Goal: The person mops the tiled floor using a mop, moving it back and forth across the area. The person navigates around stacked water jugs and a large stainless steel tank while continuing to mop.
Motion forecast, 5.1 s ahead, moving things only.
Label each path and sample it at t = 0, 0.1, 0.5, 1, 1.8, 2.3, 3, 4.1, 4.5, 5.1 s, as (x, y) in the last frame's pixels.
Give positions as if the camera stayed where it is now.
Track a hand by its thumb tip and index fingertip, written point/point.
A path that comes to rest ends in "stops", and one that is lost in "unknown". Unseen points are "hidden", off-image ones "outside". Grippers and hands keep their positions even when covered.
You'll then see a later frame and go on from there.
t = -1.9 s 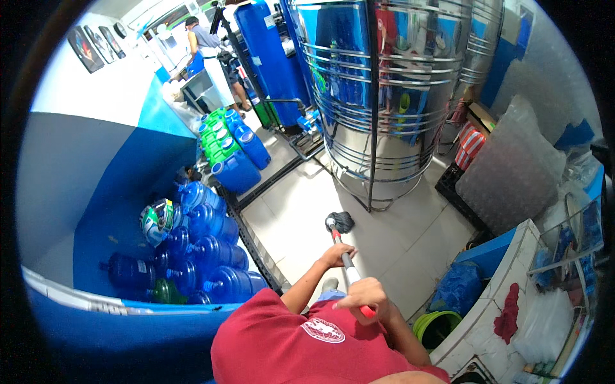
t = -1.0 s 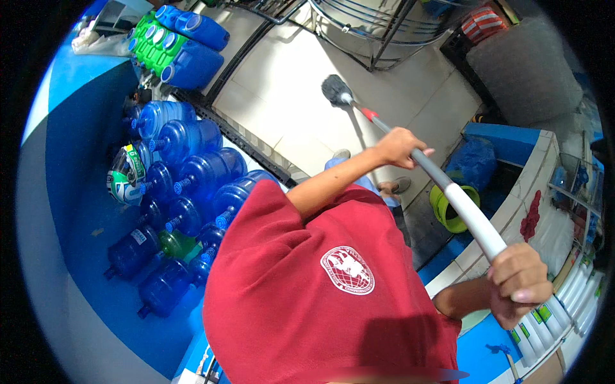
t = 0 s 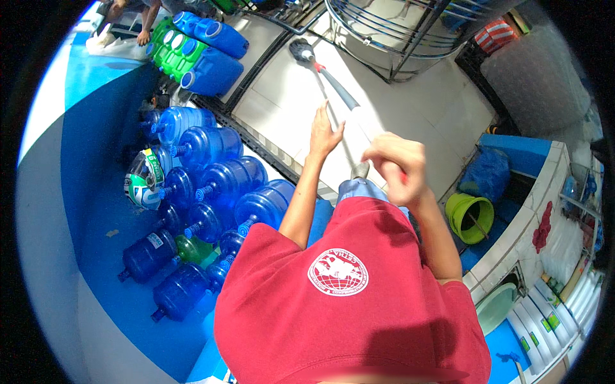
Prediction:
mop with gray, white and red handle: (346, 98) (354, 103) (378, 148) (349, 89) (481, 245) (476, 234) (438, 182) (367, 152) (342, 95) (312, 29)
left hand: (345, 122)/(325, 99) (358, 123)/(336, 98) (388, 131)/(375, 136) (363, 110)/(360, 97) (460, 239)/(459, 232) (451, 226)/(449, 217) (411, 155)/(406, 149) (376, 136)/(366, 138) (342, 97)/(337, 90) (322, 60)/(316, 49)
right hand: (387, 169)/(374, 164) (413, 202)/(398, 194) (426, 278)/(408, 267) (392, 153)/(381, 153) (531, 349)/(531, 345) (529, 322)/(531, 318) (490, 273)/(490, 277) (420, 313)/(421, 304) (393, 199)/(385, 188) outside

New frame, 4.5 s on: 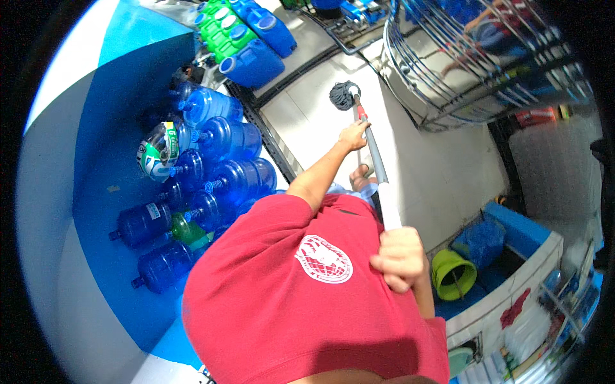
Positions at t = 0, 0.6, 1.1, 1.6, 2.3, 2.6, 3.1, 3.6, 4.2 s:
mop with gray, white and red handle: (372, 147) (366, 73) (329, 25) outside (291, 8) (293, 12) outside (283, 2) (304, 5)
left hand: (370, 138)/(368, 129) (364, 97)/(362, 84) (348, 58)/(341, 58) (314, 16)/(308, 19) (306, 25)/(305, 26) (300, 29)/(300, 24) (326, 24)/(322, 26) (310, 21)/(306, 24) (329, 32)/(331, 26)
right hand: (383, 272)/(379, 263) (414, 67)/(406, 67) outside outside outside outside/(293, 1) outside outside (328, 6)/(317, 15)

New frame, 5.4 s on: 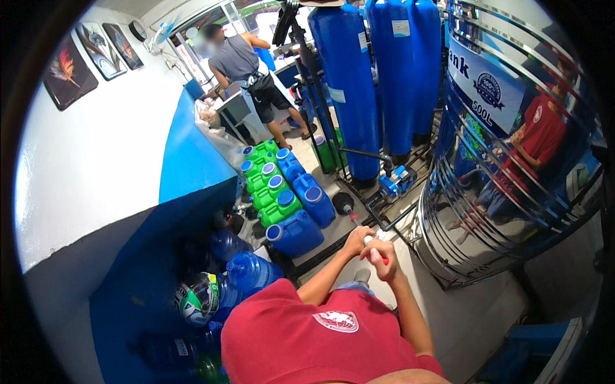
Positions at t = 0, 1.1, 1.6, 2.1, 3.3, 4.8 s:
mop with gray, white and red handle: (367, 238) (344, 199) (355, 197) (339, 177) (366, 198) (385, 265)
left hand: (376, 242)/(372, 238) (364, 210)/(352, 213) (373, 211)/(362, 213) (357, 189)/(350, 194) (379, 213)/(371, 213) (402, 275)/(393, 274)
right hand: (372, 253)/(365, 258) (343, 203)/(330, 200) (372, 192)/(361, 193) (354, 162)/(345, 168) (402, 174)/(385, 178) (373, 221)/(362, 233)

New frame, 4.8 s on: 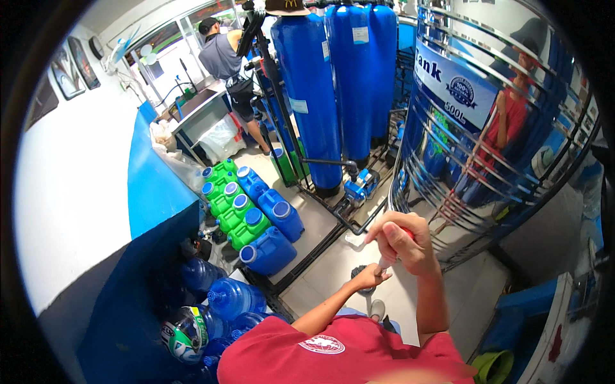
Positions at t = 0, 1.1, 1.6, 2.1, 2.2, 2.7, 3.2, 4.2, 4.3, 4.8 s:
mop with gray, white and red handle: (381, 268) (421, 307) (448, 321) (388, 313) (385, 312) (391, 270) (412, 256) (395, 294) (395, 291) (416, 297)
left hand: (391, 274)/(382, 274) (408, 305)/(406, 301) (427, 320)/(426, 315) (368, 309)/(362, 309) (363, 309)/(359, 308) (392, 270)/(387, 271) (402, 263)/(400, 261) (384, 284)/(384, 277) (385, 282)/(385, 274) (411, 294)/(403, 292)
right hand: (389, 228)/(375, 241) (513, 361)/(498, 329) (542, 328)/(528, 322) (475, 292)/(458, 298) (467, 292)/(455, 299) (425, 303)/(420, 299) (492, 241)/(476, 244) (419, 344)/(418, 345) (414, 343)/(413, 344) (460, 338)/(456, 332)

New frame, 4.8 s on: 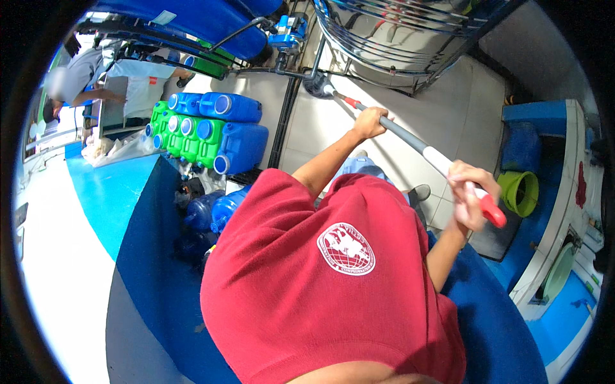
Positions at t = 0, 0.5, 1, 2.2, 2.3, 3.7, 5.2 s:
mop with gray, white and red handle: (394, 129) (393, 178) (377, 128) (388, 126) (388, 129) (449, 197) (304, 164)
left hand: (393, 123)/(383, 122) (386, 172)/(388, 170) (375, 116)/(370, 114) (385, 132)/(389, 118) (383, 131)/(385, 119) (415, 177)/(414, 171) (329, 132)/(326, 144)
right hand: (465, 188)/(457, 177) (476, 319)/(455, 309) (451, 286)/(431, 275) (436, 184)/(422, 173) (434, 185)/(422, 176) (529, 271)/(510, 266) (281, 256)/(298, 247)

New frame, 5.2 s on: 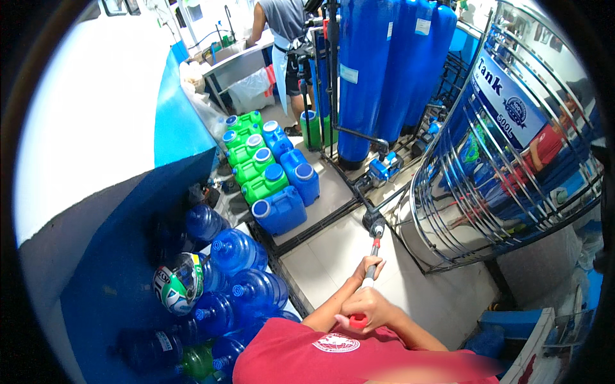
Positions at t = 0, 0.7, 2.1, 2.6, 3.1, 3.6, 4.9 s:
mop with gray, white and red handle: (372, 269) (435, 342) (479, 379) (407, 303) (430, 342) (411, 323) (437, 322)
left hand: (384, 260)/(375, 266) (420, 348)/(414, 339) (457, 375)/(455, 370) (397, 294)/(392, 289) (410, 337)/(410, 334) (389, 311)/(391, 309) (408, 314)/(418, 301)
right hand: (338, 317)/(357, 318) outside outside (443, 351)/(437, 355) outside outside (457, 375)/(457, 374)

